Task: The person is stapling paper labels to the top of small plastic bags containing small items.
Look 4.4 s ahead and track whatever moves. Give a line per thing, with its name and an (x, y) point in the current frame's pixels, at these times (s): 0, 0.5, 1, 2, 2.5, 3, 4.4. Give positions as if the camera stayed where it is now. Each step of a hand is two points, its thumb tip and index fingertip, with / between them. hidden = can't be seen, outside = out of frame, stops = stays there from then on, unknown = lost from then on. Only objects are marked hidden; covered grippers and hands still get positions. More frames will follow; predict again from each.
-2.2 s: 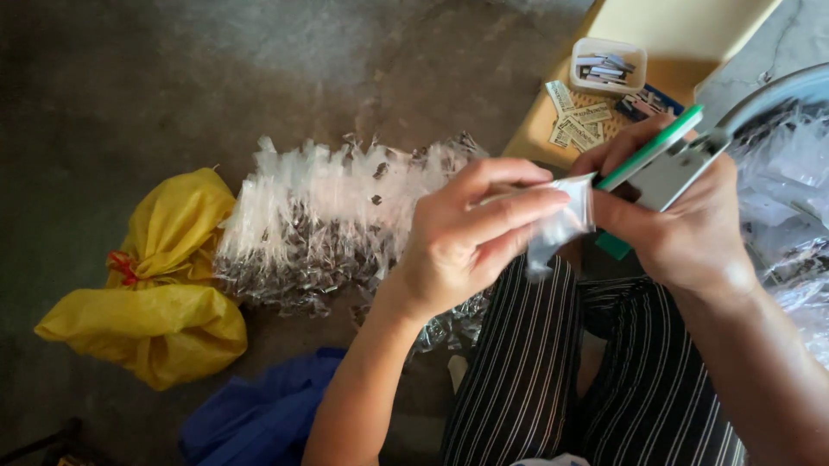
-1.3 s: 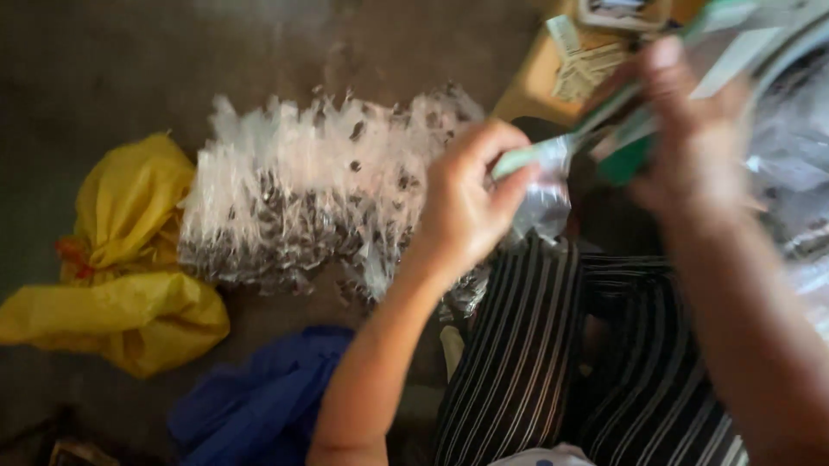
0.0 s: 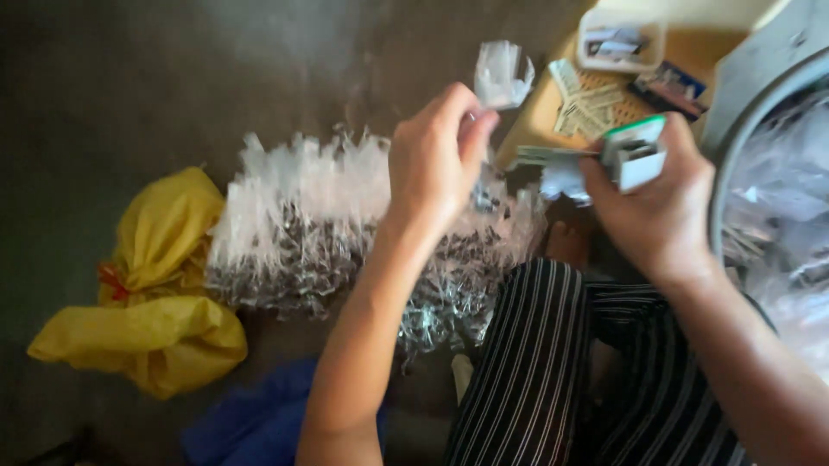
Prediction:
green and white stapler: (633, 154) (700, 175) (697, 198) hidden hidden (658, 238) (634, 247)
bunch of small plastic bags with label: (560, 173) (541, 237) (537, 250) (494, 212) (546, 210) (585, 209) (529, 261)
small clear plastic bag: (501, 78) (543, 199) (538, 242) hidden hidden hidden hidden
small clear plastic bag: hidden hidden hidden hidden hidden (382, 206) (541, 149)
left hand: (492, 113)/(473, 119) (557, 248)/(519, 162) (517, 233)/(504, 214) (481, 217)/(473, 189) (367, 301)/(369, 302) (375, 206)/(376, 198) (523, 172)/(507, 135)
right hand: (587, 160)/(619, 151) (598, 205)/(646, 158) (599, 208)/(650, 176) unknown

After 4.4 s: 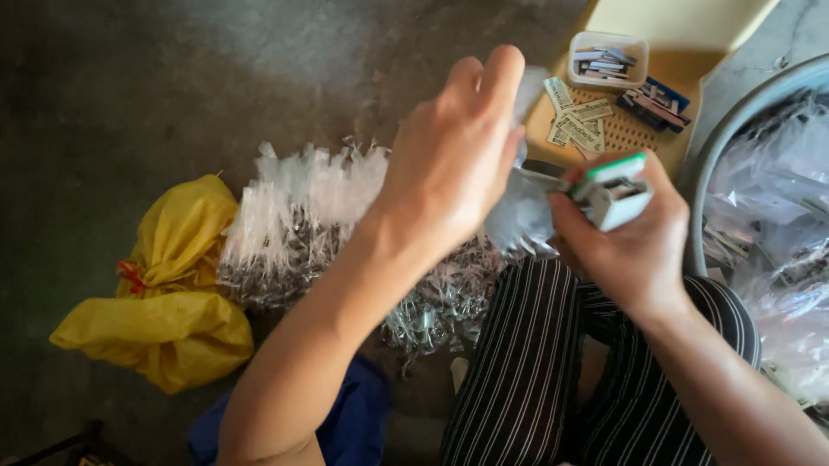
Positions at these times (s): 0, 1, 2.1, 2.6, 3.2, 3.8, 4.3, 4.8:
green and white stapler: (609, 192) (671, 168) (618, 86) (612, 102) (717, 108) (603, 99) (611, 115) (633, 155)
bunch of small plastic bags with label: (522, 210) (538, 201) (545, 197) (536, 199) (495, 192) (541, 219) (538, 204) (535, 177)
small clear plastic bag: (527, 97) (562, 141) hidden hidden hidden hidden hidden hidden
left hand: (514, 120)/(500, 83) (555, 187)/(534, 137) (551, 190)/(542, 164) (523, 184)/(512, 178) (469, 162)/(465, 171) (527, 177)/(514, 181) (535, 183)/(523, 185) (545, 197)/(498, 147)
right hand: (555, 199)/(587, 178) (584, 193)/(622, 163) (584, 70)/(590, 109) (577, 92)/(584, 93) (806, 76)/(727, 99) (580, 75)/(570, 104) (599, 86)/(586, 97) (579, 176)/(598, 165)

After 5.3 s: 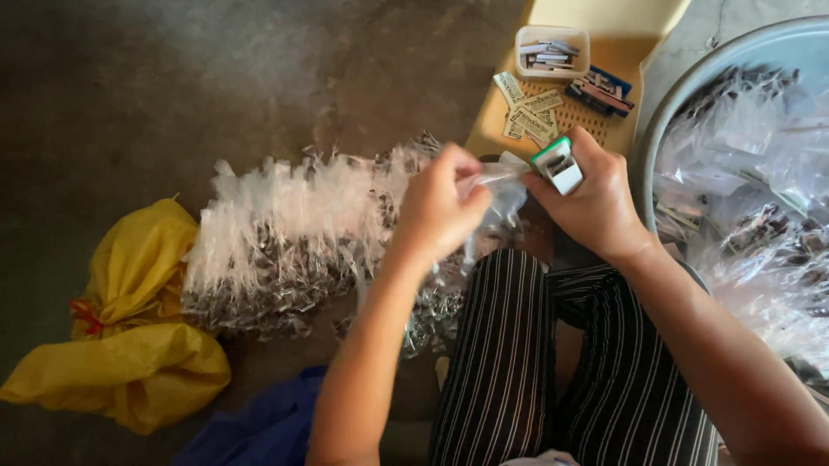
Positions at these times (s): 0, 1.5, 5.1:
green and white stapler: (558, 167) (557, 191) hidden
bunch of small plastic bags with label: (499, 194) (527, 229) hidden
left hand: (484, 191)/(476, 172) (531, 223)/(509, 121) (371, 276)/(363, 267)
right hand: (529, 178)/(558, 164) (544, 211)/(535, 162) unknown

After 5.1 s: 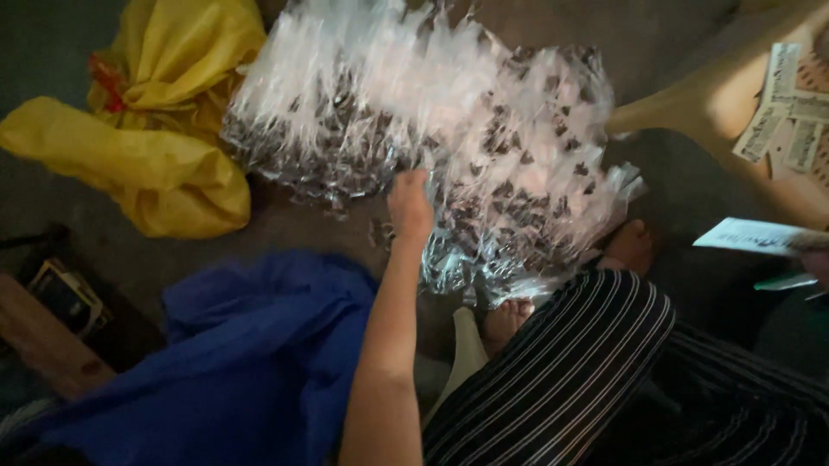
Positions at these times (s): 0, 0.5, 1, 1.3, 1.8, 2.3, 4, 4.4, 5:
green and white stapler: hidden hidden (809, 273) outside outside outside hidden hidden outside
printed paper label: hidden hidden (750, 207) (772, 213) (740, 180) outside hidden hidden outside
bunch of small clear plastic bags: hidden hidden (446, 200) (487, 186) outside outside hidden hidden (808, 210)
small clear plastic bag: hidden hidden hidden hidden hidden hidden hidden (485, 144) outside
left hand: (431, 190)/(427, 177) (410, 201)/(405, 189) (442, 222)/(427, 206) (479, 209)/(462, 200) (773, 239)/(708, 200) outside (468, 127)/(480, 120) (468, 154)/(461, 149) outside

